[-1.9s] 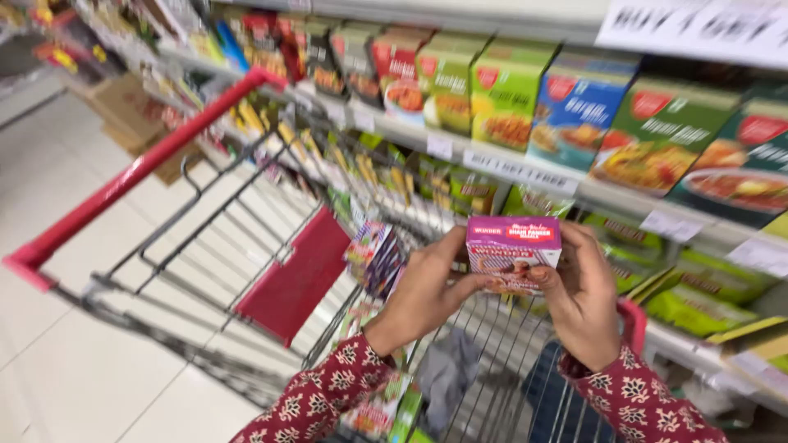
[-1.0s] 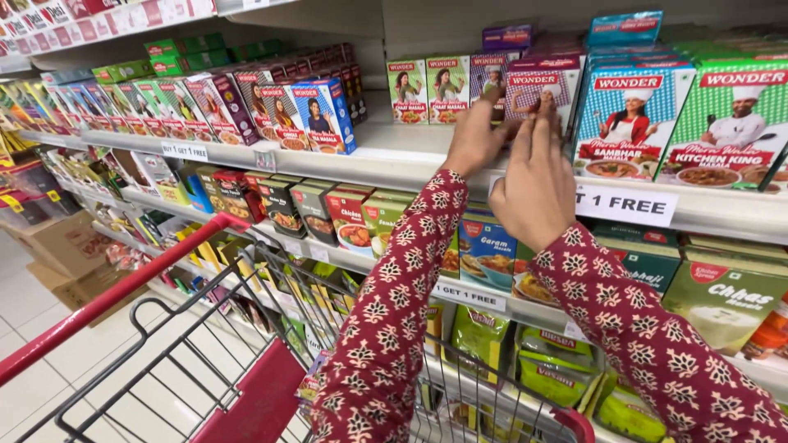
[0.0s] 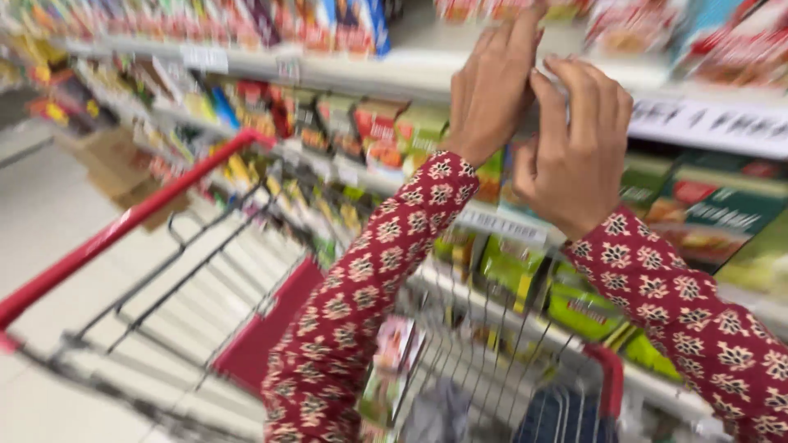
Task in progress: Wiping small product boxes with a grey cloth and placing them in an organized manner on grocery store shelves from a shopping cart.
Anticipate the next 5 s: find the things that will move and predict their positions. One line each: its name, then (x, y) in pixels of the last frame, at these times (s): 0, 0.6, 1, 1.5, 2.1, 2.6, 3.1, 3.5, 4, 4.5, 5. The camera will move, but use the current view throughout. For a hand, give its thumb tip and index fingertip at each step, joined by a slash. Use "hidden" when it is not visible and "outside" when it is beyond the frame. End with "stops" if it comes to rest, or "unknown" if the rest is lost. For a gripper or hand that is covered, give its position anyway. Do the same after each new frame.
pink Wonder Shahi Paneer masala box: (395, 342) (395, 342) (383, 337) (403, 340) outside (409, 436) (423, 392) (443, 390) (425, 398) (440, 396) outside
grey cloth: (437, 412) (423, 438) outside (345, 383) (398, 410) (410, 429) (415, 406) (421, 421) outside outside (378, 442)
left hand: (531, 49)/(534, 7) (414, 440)/(408, 409) outside/(445, 434) (348, 366)/(335, 348) outside/(388, 419) outside/(407, 426) outside/(418, 397) outside/(430, 426) (375, 423)/(388, 403) outside/(414, 431) (348, 414)/(387, 413)
right hand: (535, 137)/(543, 78) (423, 364)/(437, 358) (372, 359)/(419, 332) (425, 369)/(423, 328) outside/(422, 413) outside/(419, 411) (461, 441)/(453, 407) (497, 411)/(458, 413) (467, 433)/(455, 391) (470, 430)/(479, 387) outside/(473, 434)

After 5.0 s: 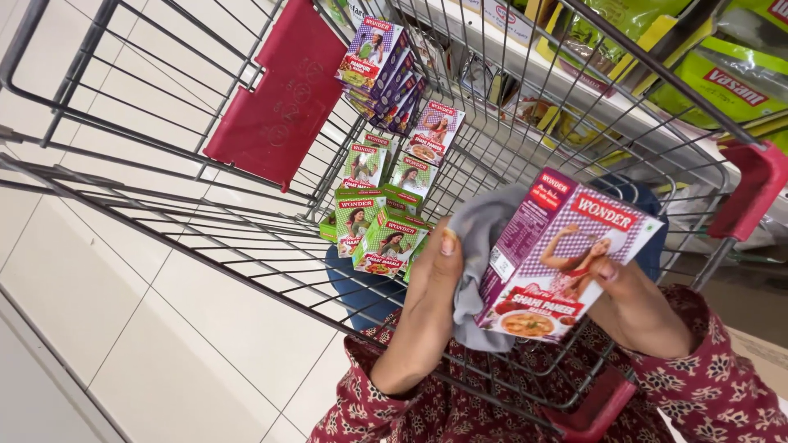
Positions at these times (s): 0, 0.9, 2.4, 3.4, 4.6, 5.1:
pink Wonder Shahi Paneer masala box: (566, 261) (576, 275) (549, 301) (620, 216) hidden hidden
grey cloth: (480, 265) (501, 334) (511, 243) (507, 297) hidden hidden
left hand: (447, 237)/(484, 227) (495, 255)/(541, 265) (501, 266)/(521, 246) (522, 287)/(528, 215) unknown
right hand: (605, 263)/(565, 240) (620, 257)/(583, 197) (562, 285)/(549, 220) (661, 229)/(696, 166) unknown

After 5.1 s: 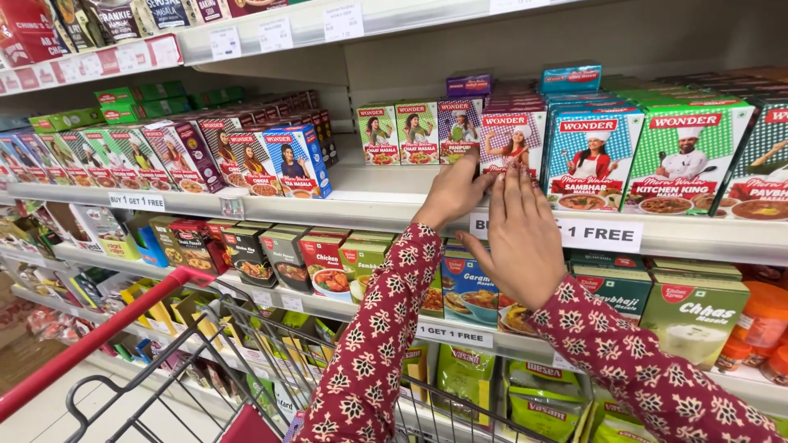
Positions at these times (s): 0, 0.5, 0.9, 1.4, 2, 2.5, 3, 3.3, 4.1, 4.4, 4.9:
left hand: (492, 173)/(484, 154) (492, 178)/(484, 170) (488, 193)/(461, 163) outside/(380, 442) outside outside outside outside outside outside outside
right hand: (462, 233)/(502, 176) (462, 235)/(502, 179) (467, 250)/(503, 194) outside outside outside outside outside outside outside outside

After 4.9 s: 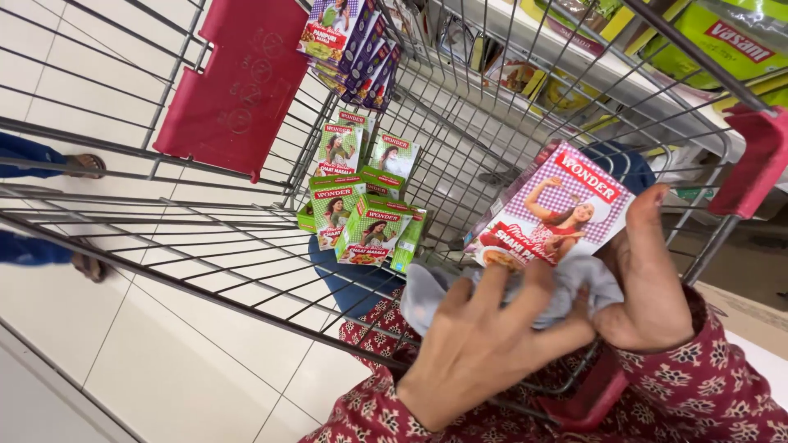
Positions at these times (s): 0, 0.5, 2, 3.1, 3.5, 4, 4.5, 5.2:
pink Wonder Shahi Paneer masala box: (552, 215) (553, 291) (621, 287) outside hidden hidden hidden hidden
grey cloth: (517, 295) (522, 206) (545, 282) (587, 297) hidden hidden hidden hidden
left hand: (553, 320)/(574, 311) (513, 251)/(505, 183) (540, 270)/(520, 214) (637, 272)/(617, 116) unknown
right hand: (663, 185)/(552, 184) (588, 217)/(530, 222) (601, 226)/(525, 223) outside unknown

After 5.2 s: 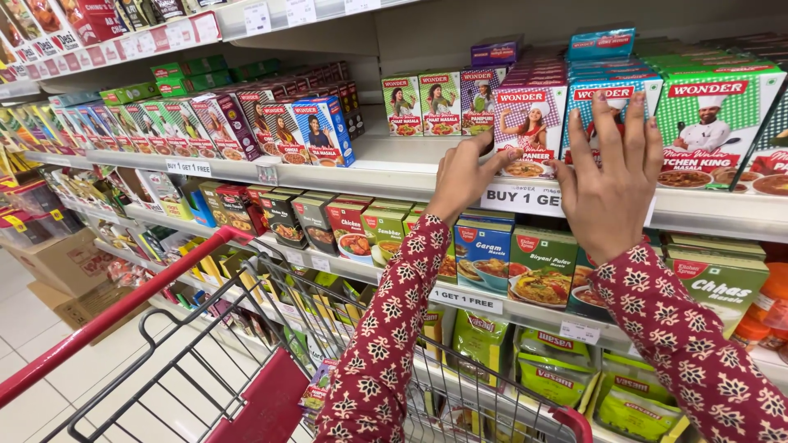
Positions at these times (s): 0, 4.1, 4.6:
metal shopping cart with red trim: (320, 381) outside outside
left hand: (519, 151)/(503, 140) outside outside

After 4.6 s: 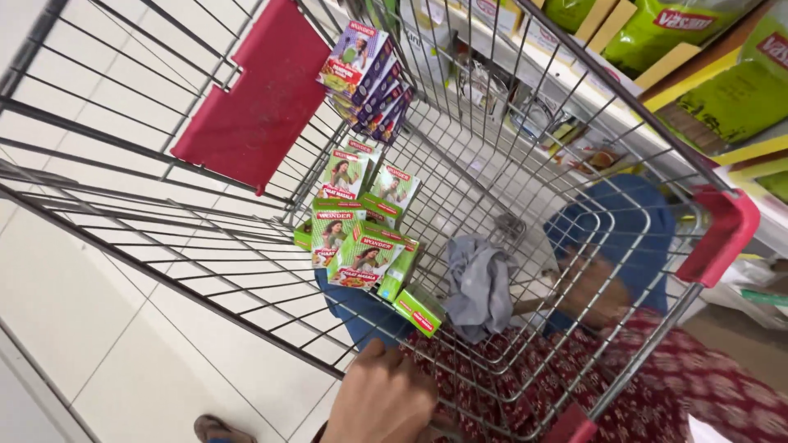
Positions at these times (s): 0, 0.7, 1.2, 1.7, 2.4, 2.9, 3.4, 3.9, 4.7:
grey cloth: (478, 287) (477, 308) (455, 293) (325, 158) (436, 111) (457, 188) (473, 204) (487, 159) (469, 304)
purple Wonder Panipuri masala box: (352, 57) (352, 57) (340, 84) (355, 86) (456, 146) (485, 171) (501, 252) (504, 224) (563, 203)
metal shopping cart with red trim: (382, 207) (359, 210) stops
left hand: (425, 426)/(405, 401) (461, 313)/(506, 274) (432, 275)/(433, 255) (315, 109)/(290, 127) (456, 137)/(462, 99) (473, 143)/(456, 128) (508, 154)/(499, 133) (521, 171)/(497, 134) (464, 171)/(468, 188)

